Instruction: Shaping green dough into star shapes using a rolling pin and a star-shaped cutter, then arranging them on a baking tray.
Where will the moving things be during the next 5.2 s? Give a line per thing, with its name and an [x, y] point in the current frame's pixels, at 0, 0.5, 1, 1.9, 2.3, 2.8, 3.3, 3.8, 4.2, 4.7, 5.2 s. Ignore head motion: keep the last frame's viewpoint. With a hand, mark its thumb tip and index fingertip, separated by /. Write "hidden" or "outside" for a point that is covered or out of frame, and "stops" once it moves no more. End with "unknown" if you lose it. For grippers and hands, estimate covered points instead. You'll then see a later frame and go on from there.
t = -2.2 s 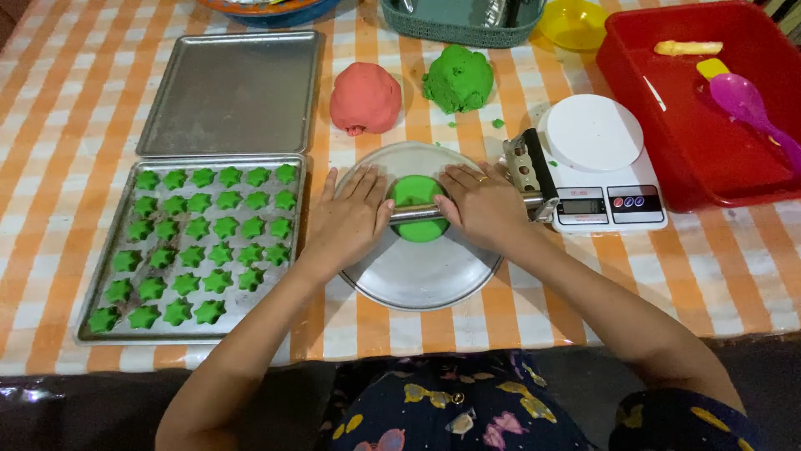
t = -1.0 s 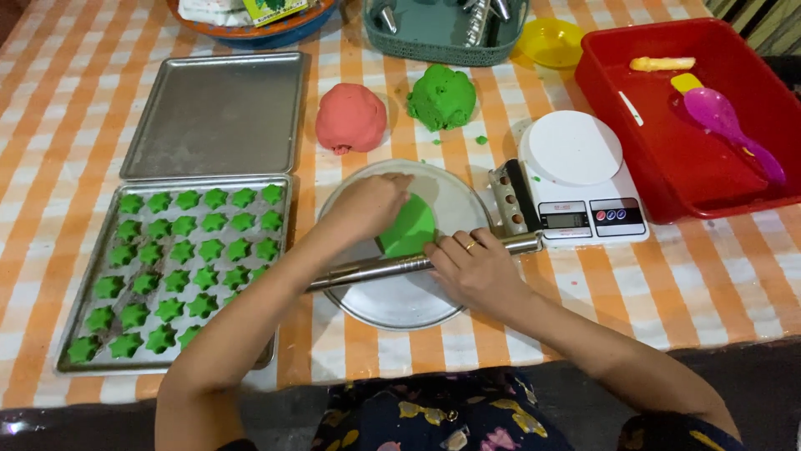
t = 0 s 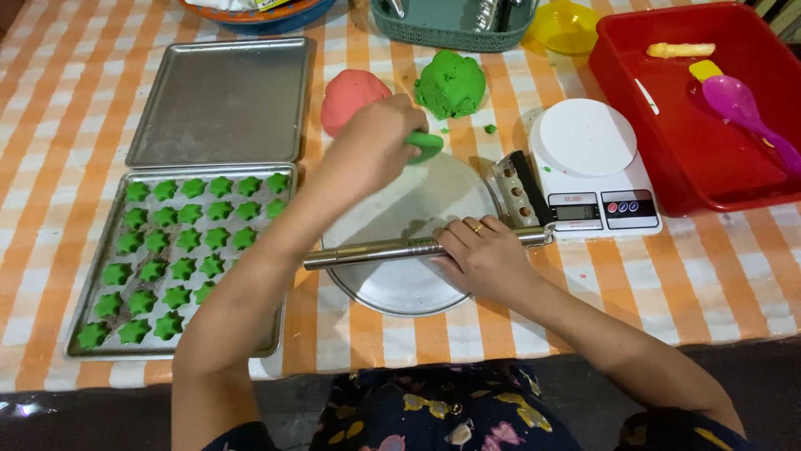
steel rolling pin: [425, 247] [424, 249] [429, 251] [416, 200] [417, 181] [414, 197] [411, 203] [414, 204] [414, 220] [417, 242] [427, 274]
flattened green dough piece: [422, 145] [411, 206] [408, 206] [408, 206] [408, 206] [406, 207] [404, 206] [407, 209] [408, 211] stops
metal scraper with black handle: [522, 192] [522, 192] [507, 179] [509, 110] [512, 134] stops
left hand: [410, 152]/[418, 141] [418, 222]/[420, 216] [391, 265]/[384, 264] [376, 225]/[363, 217] [376, 192]/[374, 177] [388, 231]/[371, 183] [379, 241]/[373, 198] [392, 181]/[382, 156] [394, 210]/[380, 179] [395, 256]/[387, 214] [414, 196]/[426, 179]
right hand: [430, 257]/[445, 246] [429, 255]/[444, 245] [455, 259]/[457, 220] [454, 150]/[447, 131] [456, 191]/[463, 180] [453, 216]/[454, 173] [455, 223]/[452, 183] [428, 178]/[431, 153] [435, 219]/[441, 183] [462, 246]/[444, 224] [471, 253]/[455, 251]

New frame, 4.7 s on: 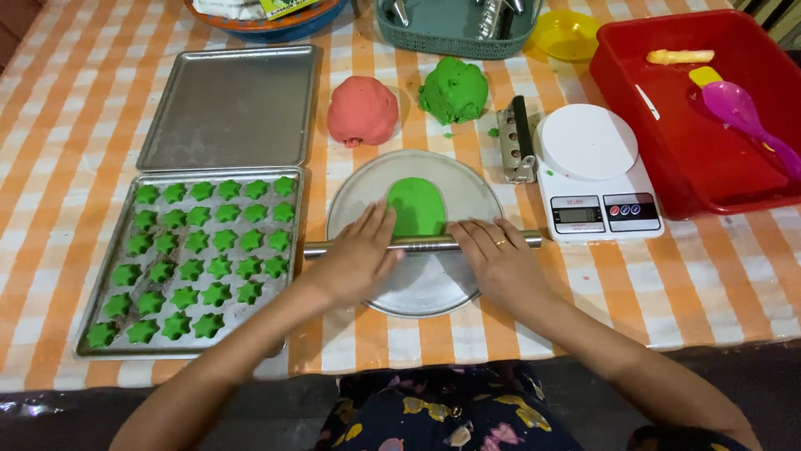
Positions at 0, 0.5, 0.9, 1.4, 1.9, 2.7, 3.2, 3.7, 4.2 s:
steel rolling pin: [423, 243] [433, 275] [434, 276] [436, 273] [435, 274] [441, 224] [424, 236] [416, 217] [417, 194]
flattened green dough piece: [416, 212] [417, 218] [414, 222] [440, 151] [420, 219] stops
left hand: [402, 257]/[393, 215] [420, 199]/[432, 182] [417, 206]/[416, 188] [420, 165]/[429, 158] [426, 194]/[428, 176] [409, 226]/[403, 193] [404, 211]/[400, 176] [392, 158]/[388, 132] [367, 102]/[371, 90]
right hand: [468, 247]/[450, 225] [476, 254]/[461, 253] [483, 255]/[462, 252] [477, 252]/[465, 252] [480, 250]/[467, 254] [493, 228]/[467, 209] [444, 213]/[447, 167] [433, 185]/[440, 141] [432, 127]/[441, 90]

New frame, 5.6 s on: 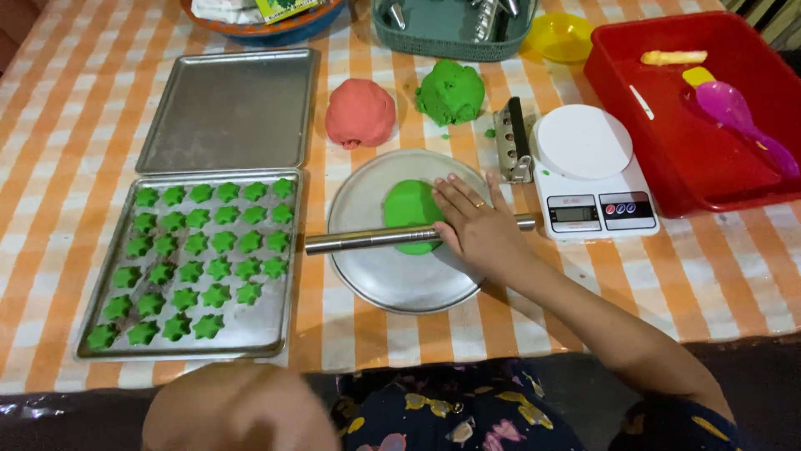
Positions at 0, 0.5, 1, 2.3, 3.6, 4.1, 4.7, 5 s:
steel rolling pin: [419, 233] [424, 229] [420, 190] [422, 231] [421, 209] [424, 238] [426, 246] [421, 212]
left hand: [204, 357]/[188, 370] [420, 205]/[412, 153] [375, 112]/[369, 101] [410, 210]/[399, 176] [375, 165]/[370, 147] [391, 232]/[380, 205] [402, 249]/[377, 213] [387, 169]/[364, 136]
right hand: [435, 227]/[434, 195] [437, 198]/[443, 153] [443, 110]/[442, 96] [436, 213]/[437, 161] [444, 167]/[449, 144] [455, 243]/[456, 201] [458, 249]/[458, 203] [438, 171]/[446, 131]

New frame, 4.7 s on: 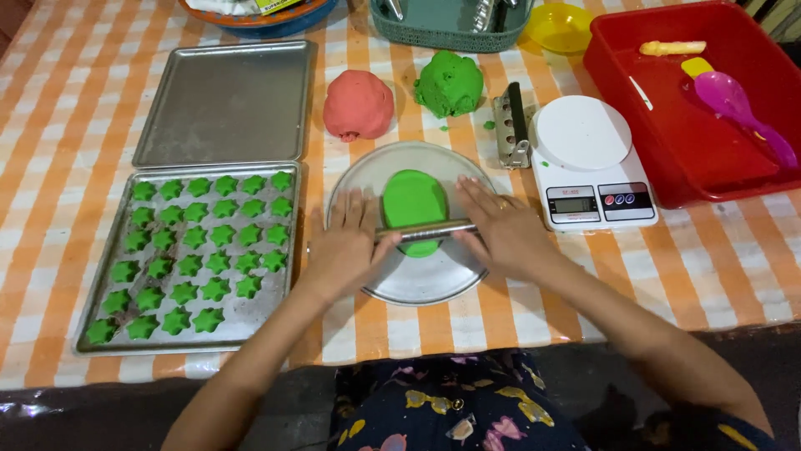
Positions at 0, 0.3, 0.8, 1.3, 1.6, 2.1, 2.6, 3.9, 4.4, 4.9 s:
steel rolling pin: [423, 232] [418, 198] [416, 175] [418, 194] [417, 213] [425, 241] [427, 257] [430, 300] stops
flattened green dough piece: [414, 213] [416, 213] [415, 213] [415, 210] [414, 214] [416, 216] [417, 217] [417, 216] [415, 136] [423, 184]
left hand: [400, 235]/[374, 199] [383, 154]/[360, 121] [343, 87]/[335, 76] [365, 154]/[353, 125] [381, 189]/[370, 160] [388, 250]/[370, 216] [395, 278]/[372, 237] [419, 182]/[419, 173] [411, 107]/[422, 96] [420, 210]/[430, 200]
right hand: [456, 234]/[455, 188] [435, 156]/[442, 116] [457, 87]/[454, 71] [436, 158]/[437, 144] [437, 203]/[446, 168] [459, 270]/[462, 221] [481, 274]/[470, 242] [495, 276]/[471, 265] [500, 280]/[470, 263] [491, 276]/[467, 264]

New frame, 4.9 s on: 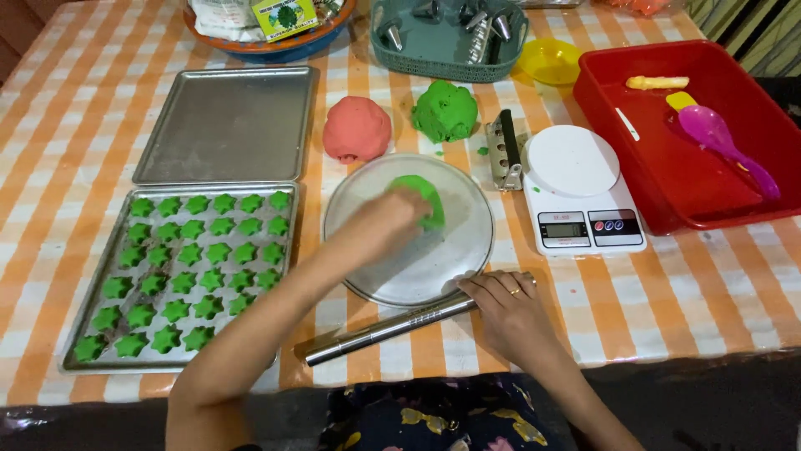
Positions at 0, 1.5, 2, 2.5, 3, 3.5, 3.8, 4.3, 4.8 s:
steel rolling pin: [421, 318] [417, 196] [421, 214] [426, 241] [425, 244] [418, 199] [413, 187] [417, 208] [425, 235]
flattened green dough piece: [417, 202] [411, 210] stops
left hand: [414, 227]/[424, 218] [381, 159]/[380, 153] [394, 199]/[385, 181] [399, 254]/[384, 214] [407, 275]/[386, 225] [390, 157]/[375, 132] [367, 122]/[359, 113] [382, 182]/[376, 160] [387, 241]/[374, 204]
right hand: [483, 293]/[459, 281] [433, 156]/[433, 141] [432, 199]/[436, 178] [445, 259]/[446, 213] [444, 266]/[445, 225] [442, 137]/[450, 114] [445, 108]/[448, 113] [436, 173]/[447, 153] [450, 249]/[454, 205]

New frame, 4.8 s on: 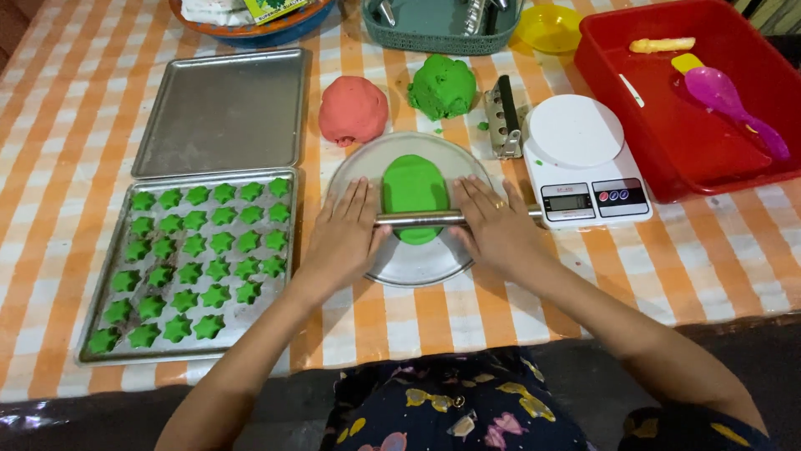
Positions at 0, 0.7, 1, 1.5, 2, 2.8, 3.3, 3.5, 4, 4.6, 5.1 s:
steel rolling pin: [427, 218] [419, 201] [412, 171] [412, 167] [417, 189] [428, 237] [428, 222] [428, 220] [415, 182] [409, 172] [418, 199]
left hand: [390, 226]/[374, 189] [400, 187]/[379, 157] [368, 116]/[351, 81] [347, 106]/[345, 82] [374, 160]/[366, 131] [395, 266]/[365, 224] [400, 238]/[361, 204] [400, 231]/[364, 200] [382, 132]/[360, 106] [363, 113]/[344, 82] [388, 181]/[375, 152]
right hand: [453, 231]/[455, 187] [429, 185]/[440, 151] [433, 112]/[441, 72] [443, 93]/[444, 85] [443, 156]/[450, 144] [476, 250]/[467, 219] [463, 232]/[464, 198] [459, 230]/[464, 193] [435, 146]/[438, 117] [440, 117]/[446, 107] [449, 190]/[454, 166]

